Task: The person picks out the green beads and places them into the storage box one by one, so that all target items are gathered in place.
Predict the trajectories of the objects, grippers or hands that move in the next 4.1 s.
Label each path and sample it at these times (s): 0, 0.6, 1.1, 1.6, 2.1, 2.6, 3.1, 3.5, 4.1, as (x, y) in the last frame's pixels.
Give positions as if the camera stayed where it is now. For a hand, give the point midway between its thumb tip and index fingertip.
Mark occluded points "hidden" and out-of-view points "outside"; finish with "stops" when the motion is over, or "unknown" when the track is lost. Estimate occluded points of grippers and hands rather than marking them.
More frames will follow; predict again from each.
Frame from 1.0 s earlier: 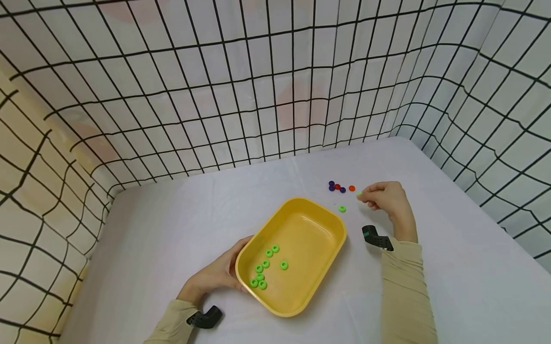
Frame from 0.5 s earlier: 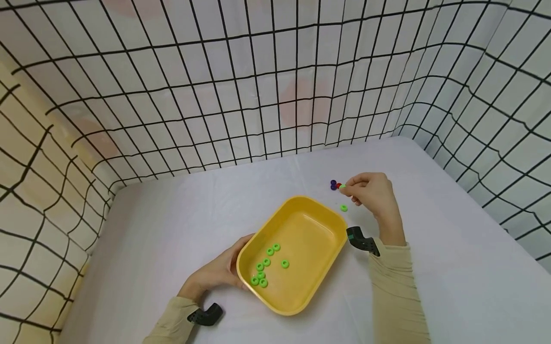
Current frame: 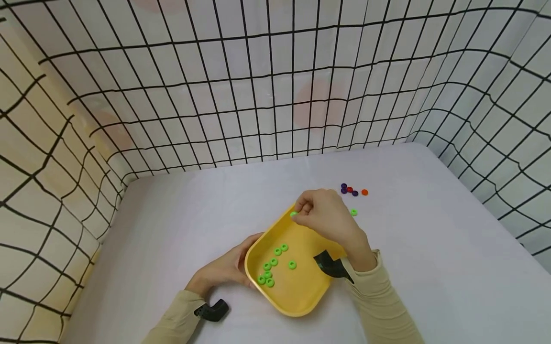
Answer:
green ring bead: (294, 214) hidden hidden (285, 281) stops
right hand: (300, 216) (285, 247) (276, 265) (276, 268) (315, 206) (357, 196) (355, 207) stops

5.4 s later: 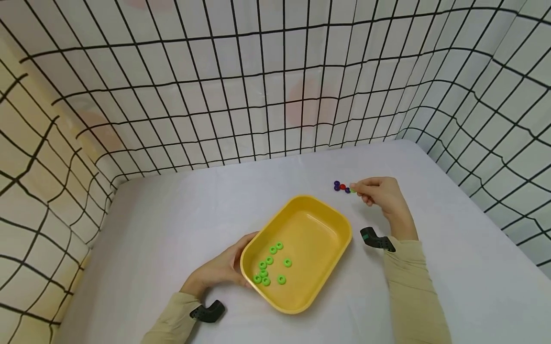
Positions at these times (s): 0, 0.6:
right hand: (355, 187) (286, 216)

